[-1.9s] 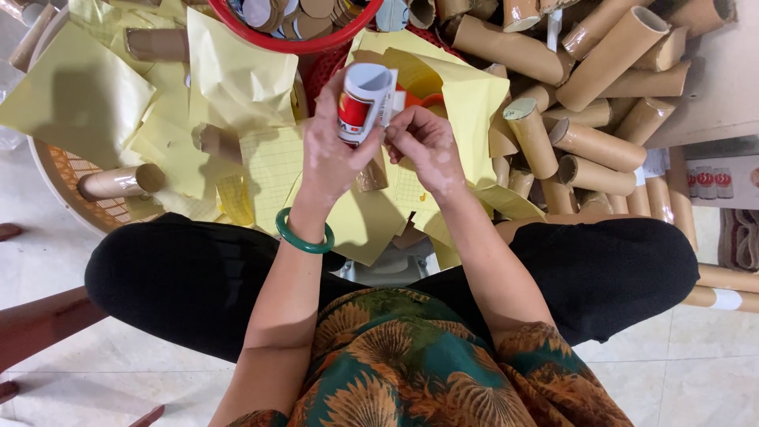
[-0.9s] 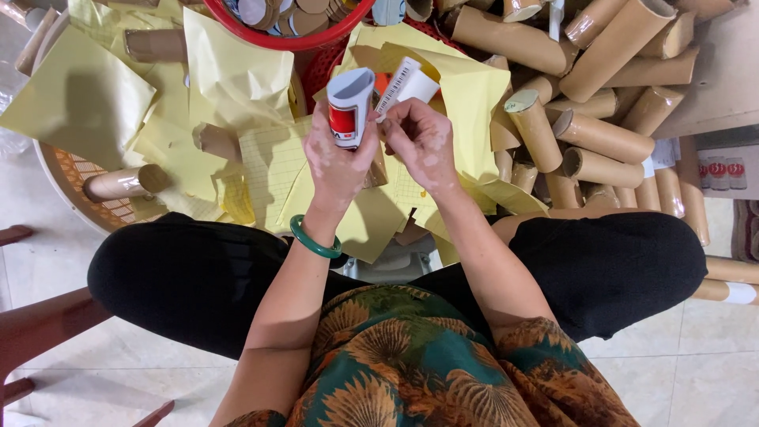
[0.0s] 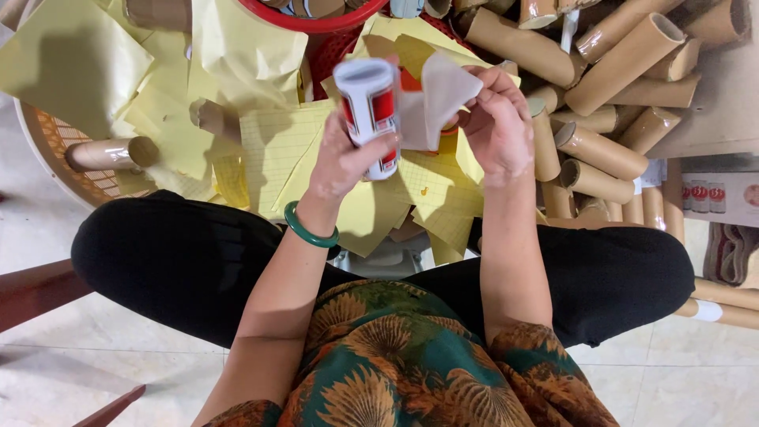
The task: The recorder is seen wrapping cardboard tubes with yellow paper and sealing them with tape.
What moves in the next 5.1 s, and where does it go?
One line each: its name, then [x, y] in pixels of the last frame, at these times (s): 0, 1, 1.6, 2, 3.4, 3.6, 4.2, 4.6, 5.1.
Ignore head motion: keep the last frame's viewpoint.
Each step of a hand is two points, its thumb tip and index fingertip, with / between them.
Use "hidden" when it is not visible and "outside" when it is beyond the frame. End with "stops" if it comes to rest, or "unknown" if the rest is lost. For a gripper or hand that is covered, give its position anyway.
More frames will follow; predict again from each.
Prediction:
rolled red and white printed sticker: [371, 116] [379, 137] [367, 113] [315, 90] [346, 117] [332, 134] [328, 145] [330, 149] [320, 142]
white barcode shipping label: [415, 116] hidden hidden [360, 49] [380, 126] [380, 126] [377, 119] [369, 107] [363, 129]
white label backing paper: [448, 88] [481, 97] [454, 53] [522, 58] hidden hidden hidden hidden hidden
brown cardboard tube: [368, 126] [368, 126] [368, 126] [368, 126] [368, 126] [368, 126] [368, 126] [368, 103] [371, 122]
left hand: [391, 136]/[380, 77] [385, 166]/[413, 128] [375, 120]/[384, 80] [331, 92]/[333, 51] [358, 136]/[340, 103] [359, 144]/[339, 127] [372, 156]/[334, 139] [360, 155]/[336, 132] [340, 141]/[329, 128]
right hand: [483, 89]/[481, 93] [547, 62]/[536, 59] [528, 69]/[512, 48] [567, 62]/[553, 57] [389, 123]/[402, 120] [390, 124]/[401, 119] [384, 126]/[397, 117] [377, 115]/[395, 82] [367, 112]/[388, 89]

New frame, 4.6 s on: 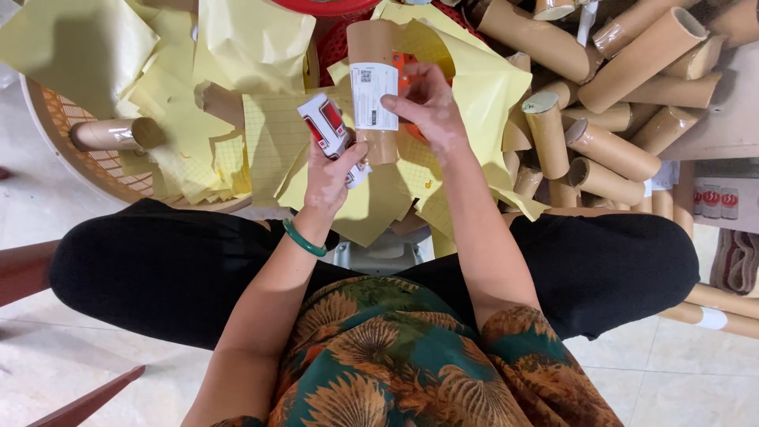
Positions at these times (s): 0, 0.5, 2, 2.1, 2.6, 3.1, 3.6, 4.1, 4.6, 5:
rolled red and white printed sticker: [333, 139] [322, 132] [296, 97] [344, 95] [345, 75] [383, 115] hidden hidden hidden hidden
white barcode shipping label: [375, 96] [367, 119] hidden hidden hidden hidden hidden hidden hidden hidden
brown cardboard tube: [374, 93] [375, 112] hidden hidden hidden hidden [367, 161] [367, 161] hidden hidden
yellow grid-backed paper sheet: [253, 45] [253, 45] [307, 69] [327, 81] [339, 102] [352, 91] [353, 97] [347, 88] [292, 63] [276, 88]
left hand: [363, 146]/[339, 122] [343, 131]/[332, 118] [303, 107]/[272, 82] [344, 105]/[308, 73] [362, 97]/[343, 71] [375, 125]/[368, 99] [358, 128]/[355, 120] [325, 105]/[325, 92] [334, 107]/[333, 88] [311, 95]/[315, 85]
right hand: [383, 105]/[402, 71] [372, 102]/[394, 78] [400, 105]/[419, 69] [398, 133]/[419, 95] [422, 135]/[418, 132] [403, 155]/[399, 156] [352, 118]/[365, 106] [363, 132]/[345, 114] [331, 131]/[330, 93] [326, 149]/[333, 110]

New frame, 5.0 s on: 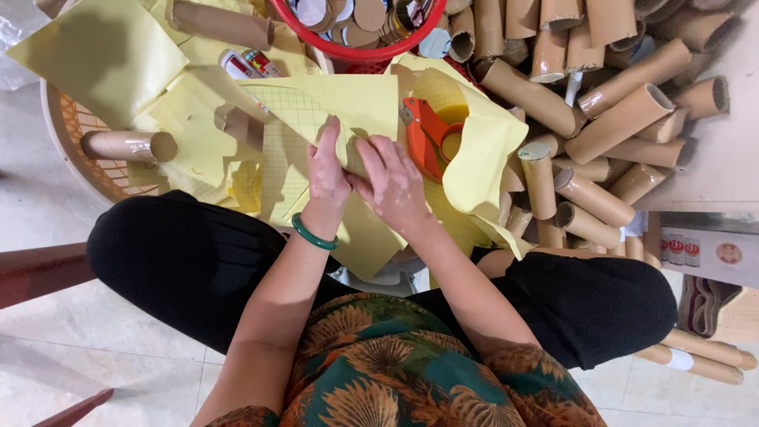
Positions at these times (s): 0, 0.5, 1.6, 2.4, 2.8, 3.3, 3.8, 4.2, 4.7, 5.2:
brown cardboard tube: hidden hidden hidden [374, 140] [381, 138] [386, 138] [392, 146] [397, 141] [378, 138] [357, 84]
yellow grid-backed paper sheet: [330, 116] [318, 120] [316, 120] [271, 70] [341, 63] [395, 119] [397, 140] [398, 133] [374, 131] [355, 78]
orange tape dispenser with tape roll: [432, 138] [432, 138] [432, 138] [432, 138] [432, 138] hidden hidden hidden [436, 130] [444, 125]
curled yellow paper sheet: [484, 157] [484, 157] [484, 157] [484, 157] [484, 157] hidden hidden hidden [494, 141] [500, 127]
left hand: [339, 122]/[341, 114] [339, 119]/[331, 110] [320, 99]/[325, 110] [300, 70]/[260, 53] [378, 89]/[355, 61] [394, 150]/[376, 105] [404, 162]/[398, 115] [393, 146]/[405, 112] [364, 132]/[381, 111] [343, 78]/[361, 60]
right hand: [350, 173]/[362, 138] [361, 179]/[370, 148] [362, 147]/[365, 145] [377, 170]/[385, 121] [372, 166]/[387, 114] [408, 147]/[411, 91] [410, 127]/[404, 115] [400, 135]/[402, 116] [408, 168]/[439, 121] [425, 159]/[452, 108]

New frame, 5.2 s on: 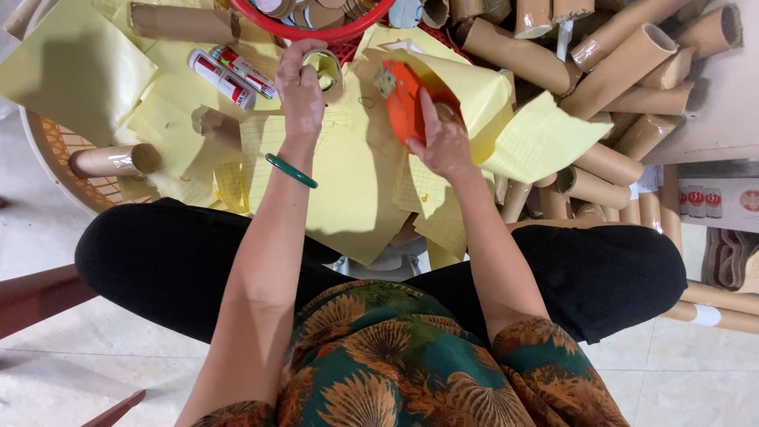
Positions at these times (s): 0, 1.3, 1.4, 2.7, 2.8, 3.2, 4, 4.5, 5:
brown cardboard tube: [323, 76] [347, 73] [347, 73] [334, 85] [333, 71] [324, 91] [336, 79] [343, 72] [340, 66]
yellow grid-backed paper sheet: [319, 70] [346, 57] [346, 57] [331, 79] [333, 64] [319, 84] [334, 74] [346, 68] [344, 61]
orange tape dispenser with tape roll: [415, 107] [437, 94] [431, 93] [419, 92] [429, 85] [441, 86] [432, 86] [427, 80] [424, 59]
left hand: [307, 72]/[322, 50] [312, 6]/[344, 31] outside/[349, 31] [364, 88]/[305, 51] [358, 80]/[313, 45] [351, 100]/[307, 59] [361, 102]/[314, 28] [357, 93]/[329, 41] [354, 93]/[326, 34]
right hand: [407, 144]/[428, 87] [462, 118]/[464, 87] [454, 115]/[454, 85] [438, 100]/[434, 82] [447, 97]/[444, 78] [460, 102]/[459, 82] [450, 104]/[449, 78] [465, 108]/[450, 74] [462, 93]/[445, 66]

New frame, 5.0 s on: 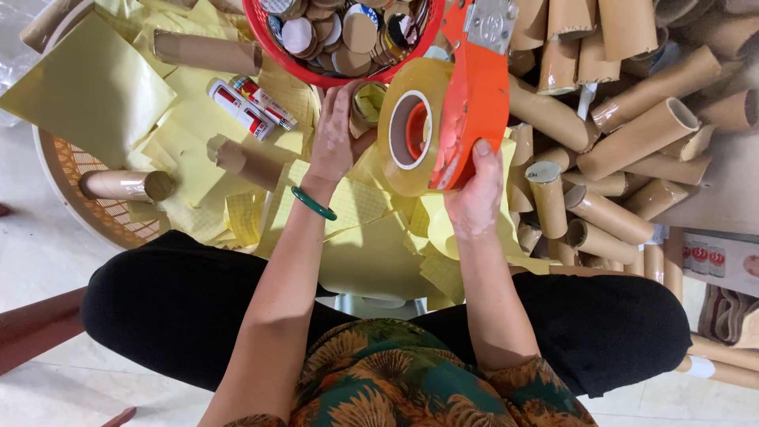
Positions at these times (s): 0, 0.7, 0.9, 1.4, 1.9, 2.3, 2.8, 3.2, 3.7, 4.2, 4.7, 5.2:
brown cardboard tube: [368, 107] [369, 102] [380, 96] [390, 97] stops
orange tape dispenser with tape roll: [451, 109] [412, 159] [413, 153] [416, 150] [418, 143] [420, 144] [419, 143] [431, 142] [409, 158] [416, 152] [428, 155] [422, 149]
round cardboard cap: hidden hidden hidden hidden [375, 76] [391, 91] [399, 88] stops
left hand: [379, 132]/[359, 78] [382, 129]/[356, 77] [387, 126]/[362, 77] [355, 38]/[367, 11] [387, 107]/[361, 53] [394, 123]/[378, 64] [391, 97]/[377, 68] [370, 83]/[377, 81] [385, 94]/[381, 91] [382, 83]/[373, 84] [374, 51]/[370, 66] [373, 43]/[369, 62]
right hand: [486, 147]/[471, 118] [460, 163]/[441, 146] [459, 160]/[441, 143] [459, 157]/[439, 142] [460, 152]/[439, 138] [462, 152]/[440, 139] [461, 151]/[441, 138] [460, 163]/[450, 145] [419, 201]/[426, 148] [428, 190]/[435, 143] [436, 187]/[448, 145] [429, 177]/[441, 137]

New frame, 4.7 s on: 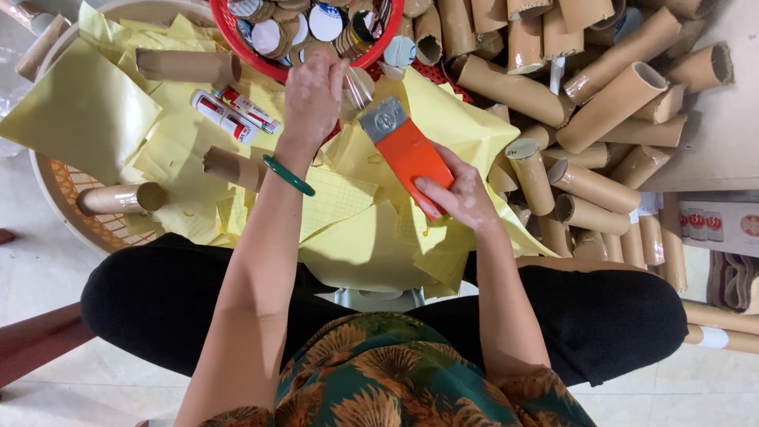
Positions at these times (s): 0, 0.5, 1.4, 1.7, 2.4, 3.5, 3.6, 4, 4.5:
orange tape dispenser with tape roll: [406, 154] [399, 149] [400, 145] [403, 144] [398, 145] [419, 151] [426, 166] [400, 155] [419, 149]
round cardboard cap: [357, 87] [357, 87] [357, 87] [357, 87] [357, 87] [366, 86] [355, 83] [354, 101] [342, 85]
left hand: [343, 58]/[341, 73] [343, 51]/[341, 69] [344, 50]/[337, 55] [341, 61]/[342, 73] [332, 78]/[341, 66] [341, 92]/[375, 57] [355, 97]/[369, 58] [381, 118]/[363, 70] [363, 109]/[348, 59]
right hand: [415, 185]/[426, 142] [406, 176]/[417, 136] [407, 175]/[416, 136] [410, 175]/[420, 135] [407, 174]/[415, 134] [436, 178]/[438, 143] [442, 186]/[443, 153] [399, 171]/[414, 139] [417, 171]/[436, 131]

